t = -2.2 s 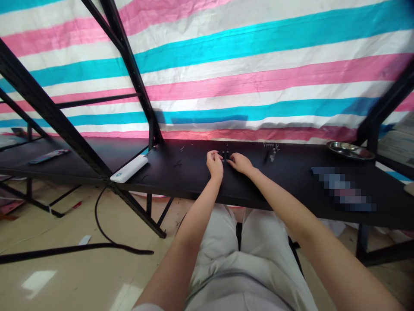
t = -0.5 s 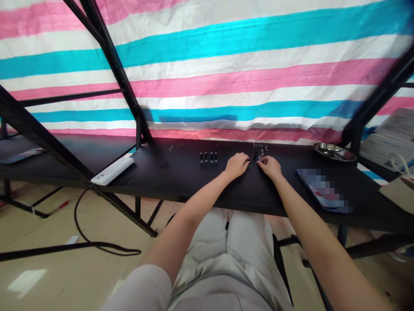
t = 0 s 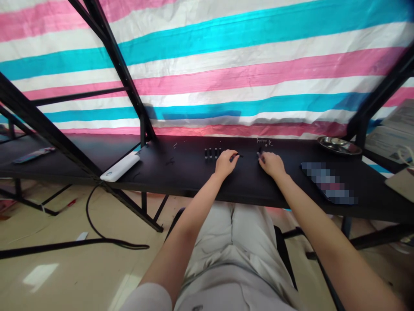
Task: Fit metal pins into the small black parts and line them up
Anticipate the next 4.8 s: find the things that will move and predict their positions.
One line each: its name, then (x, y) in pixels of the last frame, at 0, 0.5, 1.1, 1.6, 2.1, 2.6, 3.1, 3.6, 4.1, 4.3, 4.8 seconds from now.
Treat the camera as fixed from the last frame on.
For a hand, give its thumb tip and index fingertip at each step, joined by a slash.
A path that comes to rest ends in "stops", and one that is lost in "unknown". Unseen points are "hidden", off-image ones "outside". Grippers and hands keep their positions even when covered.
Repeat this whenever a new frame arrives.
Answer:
small black cylindrical part: (237, 155) (245, 157) (246, 163) (243, 159) (231, 153) (227, 152) stops
small black cylindrical part: (260, 151) (260, 151) (260, 151) (260, 151) (260, 151) (260, 151) (260, 151) (259, 150) (244, 159) (241, 162) (241, 159)
small metal pin: (241, 156) (249, 159) (251, 163) hidden hidden hidden (226, 157) stops
left hand: (238, 157)/(238, 155) (243, 158)/(242, 156) (247, 165)/(246, 162) (244, 160)/(243, 156) (239, 159)/(236, 165) (235, 163)/(231, 169) (237, 163)/(233, 170) (237, 163)/(234, 170) (240, 162)/(241, 161) (238, 162)/(243, 158) (237, 157)/(240, 154)
right hand: (260, 160)/(261, 160) (253, 162)/(255, 163) (252, 163)/(253, 165) (245, 163)/(246, 164) (232, 157)/(231, 158) (229, 159)/(228, 157) (258, 167)/(261, 166) (254, 155)/(258, 153) (244, 163)/(245, 164) (241, 167)/(241, 167) (243, 163)/(243, 164)

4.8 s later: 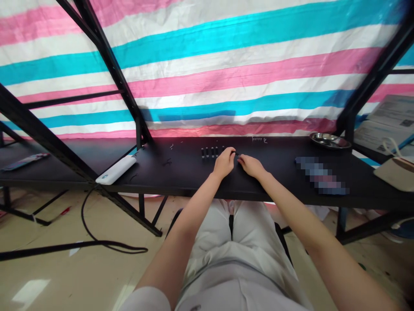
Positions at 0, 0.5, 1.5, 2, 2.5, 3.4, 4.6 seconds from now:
small black cylindrical part: (237, 156) (238, 156) (238, 159) (234, 156) (229, 150) stops
left hand: (233, 154)/(236, 151) (236, 155)/(238, 152) (237, 160)/(239, 157) (205, 147)/(209, 146) (211, 147)/(215, 147) (239, 161)/(243, 158) (241, 168)/(244, 162)
right hand: (239, 160)/(239, 161) (240, 160)/(240, 161) (239, 162)/(238, 157) (234, 159)/(233, 159) (228, 155)/(229, 155) (247, 160)/(249, 156) unknown

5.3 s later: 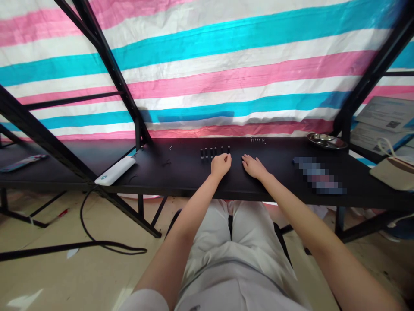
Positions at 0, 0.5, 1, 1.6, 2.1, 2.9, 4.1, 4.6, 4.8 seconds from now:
small black cylindrical part: (228, 149) (228, 149) (228, 151) (234, 156) (237, 155) (238, 156) (249, 151) (256, 150) (257, 149)
left hand: (230, 155)/(231, 162) (219, 151)/(223, 156) (222, 152)/(224, 158) (232, 157)/(233, 156) (234, 157)/(236, 153) (232, 156)/(234, 152) (230, 159)/(233, 155) stops
right hand: (243, 162)/(241, 157) (231, 159)/(231, 154) (226, 156)/(226, 155) (237, 160)/(235, 159) (240, 156)/(240, 157) (238, 157)/(239, 159) (246, 151)/(248, 153) (255, 152)/(257, 152) (256, 153)/(258, 154)

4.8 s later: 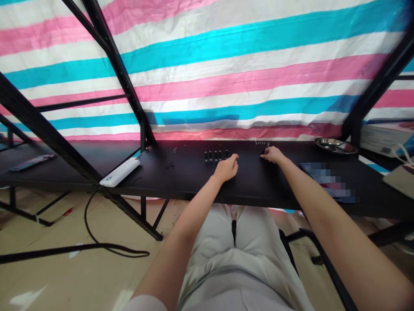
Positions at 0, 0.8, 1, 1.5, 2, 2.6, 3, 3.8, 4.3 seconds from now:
small black cylindrical part: (226, 153) (226, 153) (226, 153) (226, 153) (230, 156) (235, 159) (241, 162) stops
small metal pin: hidden hidden hidden (227, 159) (232, 159) (240, 160) (244, 163) hidden hidden
left hand: (236, 163)/(238, 158) (236, 163)/(238, 158) (234, 162)/(236, 157) (219, 156)/(219, 149) (227, 160)/(227, 148) (233, 160)/(235, 157) (238, 162)/(241, 160) (239, 165)/(242, 162) (243, 167)/(243, 162)

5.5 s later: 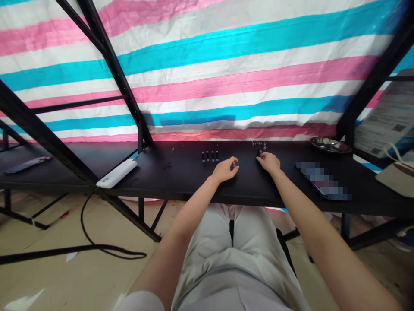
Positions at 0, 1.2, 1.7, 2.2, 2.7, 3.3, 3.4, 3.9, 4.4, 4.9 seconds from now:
small black cylindrical part: (217, 155) (217, 155) (220, 155) (222, 156) (238, 162) stops
small metal pin: (217, 160) (217, 160) (221, 158) (225, 157) hidden hidden hidden hidden hidden (241, 162)
left hand: (238, 168)/(239, 163) (233, 165)/(236, 161) (219, 159)/(215, 146) (221, 158)/(223, 155) (237, 163)/(238, 160) (237, 162)/(237, 161) (237, 161)/(236, 161) (237, 160)/(233, 164) (238, 163)/(238, 161) (235, 159)/(233, 163)
right hand: (257, 158)/(259, 159) (262, 159)/(264, 159) (259, 159)/(262, 165) (250, 162)/(255, 168) (241, 165)/(241, 164) stops

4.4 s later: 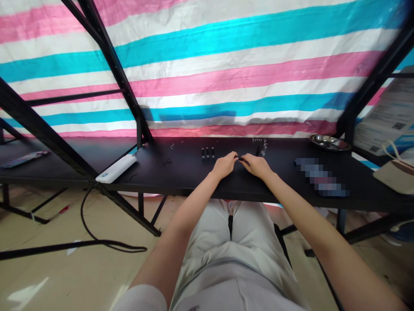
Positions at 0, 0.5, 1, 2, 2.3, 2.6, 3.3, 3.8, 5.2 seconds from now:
small black cylindrical part: (237, 159) (236, 158) (233, 157) (261, 154) (259, 153) (259, 153) (259, 153) (258, 157) hidden
small metal pin: hidden (241, 158) (239, 158) (263, 154) (264, 153) hidden hidden hidden (263, 153)
left hand: (237, 159)/(238, 157) (235, 155)/(232, 159) (234, 159)/(236, 156) (234, 161)/(237, 156) (233, 161)/(237, 157) (233, 161)/(237, 157) (236, 163)/(240, 158) (254, 160)/(258, 149) (255, 160)/(258, 150)
right hand: (241, 162)/(241, 159) (241, 161)/(243, 161) (241, 162)/(241, 160) (262, 155)/(263, 156) (262, 156)/(264, 157) (258, 156)/(260, 158) (257, 157)/(259, 159) (257, 157)/(259, 159) (263, 156)/(264, 157)

